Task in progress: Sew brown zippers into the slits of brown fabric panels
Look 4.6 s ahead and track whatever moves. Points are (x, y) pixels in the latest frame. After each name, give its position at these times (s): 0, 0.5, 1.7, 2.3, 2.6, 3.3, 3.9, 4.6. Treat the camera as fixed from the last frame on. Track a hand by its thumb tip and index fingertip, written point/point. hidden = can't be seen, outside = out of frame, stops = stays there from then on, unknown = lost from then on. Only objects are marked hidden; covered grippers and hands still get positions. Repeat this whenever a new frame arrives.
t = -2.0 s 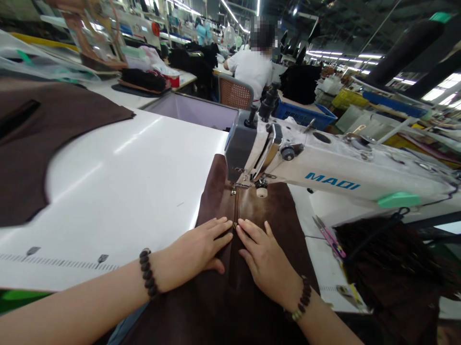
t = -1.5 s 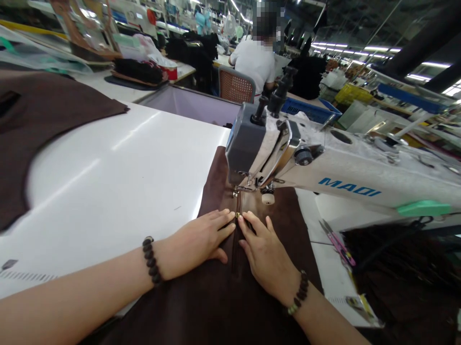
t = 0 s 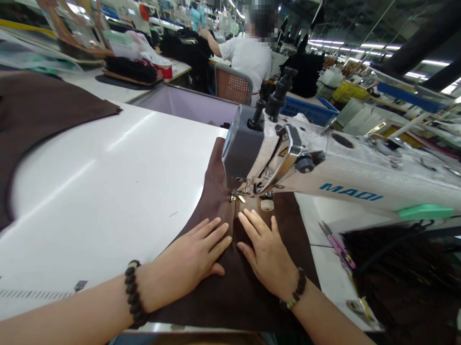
brown fabric panel with zipper and pocket lining: (234, 254) (233, 251) (234, 234) (236, 232) (238, 228) (237, 220) (237, 232) (233, 238)
left hand: (224, 270)/(232, 240) (226, 271)/(232, 245) (228, 247)/(235, 225) (227, 245)/(233, 225) (231, 234)/(235, 217) (232, 223)/(233, 208) (226, 206)/(225, 206) (229, 230)/(231, 206)
right hand: (243, 240)/(238, 215) (241, 236)/(236, 214) (243, 217)/(240, 199) (244, 214)/(239, 201) (244, 206)/(238, 203) (249, 203)/(241, 201) (234, 263)/(234, 235) (242, 219)/(239, 201)

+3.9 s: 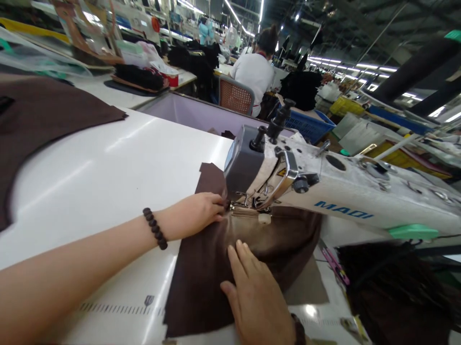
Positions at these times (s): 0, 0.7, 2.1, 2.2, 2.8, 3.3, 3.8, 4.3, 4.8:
brown fabric panel with zipper and pocket lining: (234, 244) (230, 250) (226, 246) (226, 247) (217, 276) (202, 315) (202, 318) (200, 330) (202, 331)
left hand: (225, 218)/(224, 217) (226, 241)/(230, 216) (227, 230)/(229, 214) (226, 232)/(229, 214) (192, 260)/(205, 229) (145, 281)/(167, 244) (146, 283)/(168, 245) (157, 294)/(174, 249) (202, 283)/(217, 268)
right hand: (230, 276)/(231, 247) (239, 231)/(237, 212) (237, 225)/(234, 213) (237, 226)/(235, 212) (267, 274)/(253, 258) (276, 306)/(274, 275) (278, 302)/(277, 276) (276, 305)/(276, 278) (271, 309)/(272, 283)

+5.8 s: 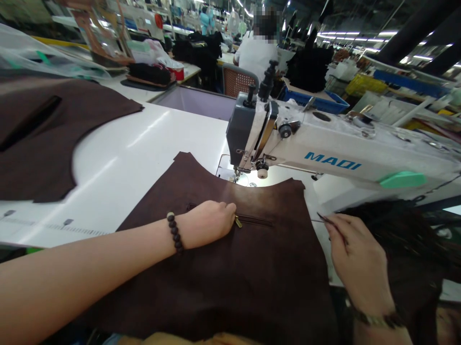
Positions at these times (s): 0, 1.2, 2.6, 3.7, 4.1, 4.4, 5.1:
brown fabric panel with zipper and pocket lining: (220, 259) (228, 257) (229, 255) stops
pink thread snips on coiled cord: (333, 227) (251, 231) (254, 226) (253, 226) (257, 230) (249, 228) (256, 240)
left hand: (229, 219)/(224, 223) (236, 237)/(236, 215) (236, 235)/(236, 216) (241, 215)/(238, 222) (236, 215)/(237, 222) (238, 215)/(237, 224) (231, 217)/(230, 219)
right hand: (329, 226)/(320, 220) (251, 234)/(251, 218) (254, 231)/(254, 223) (257, 231)/(254, 232) (258, 234)/(257, 232) (249, 233)/(248, 230) (258, 244)/(255, 242)

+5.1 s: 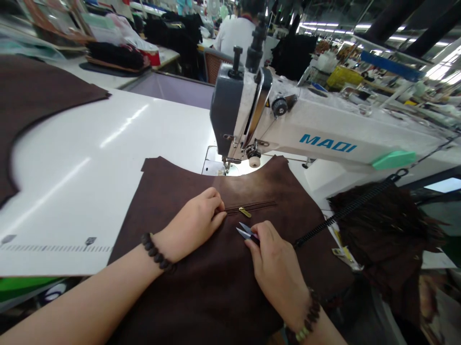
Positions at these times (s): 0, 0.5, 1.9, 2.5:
left hand: (223, 213)/(222, 216) (226, 211)/(224, 212) (230, 216)/(224, 223) (213, 206)/(215, 209)

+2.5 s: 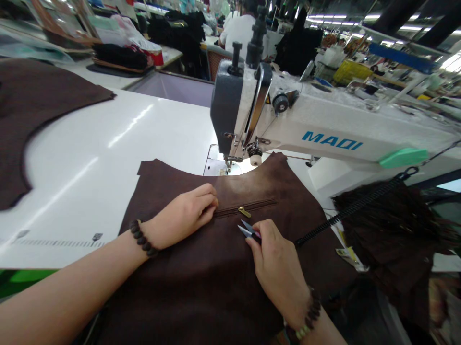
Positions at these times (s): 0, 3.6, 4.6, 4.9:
brown fabric panel with zipper and pocket lining: (218, 254) outside (93, 230) (93, 235)
pink thread snips on coiled cord: (252, 233) hidden (166, 229) (115, 221)
left hand: (214, 204)/(216, 207) outside (97, 250)/(106, 239) (95, 219)/(106, 212)

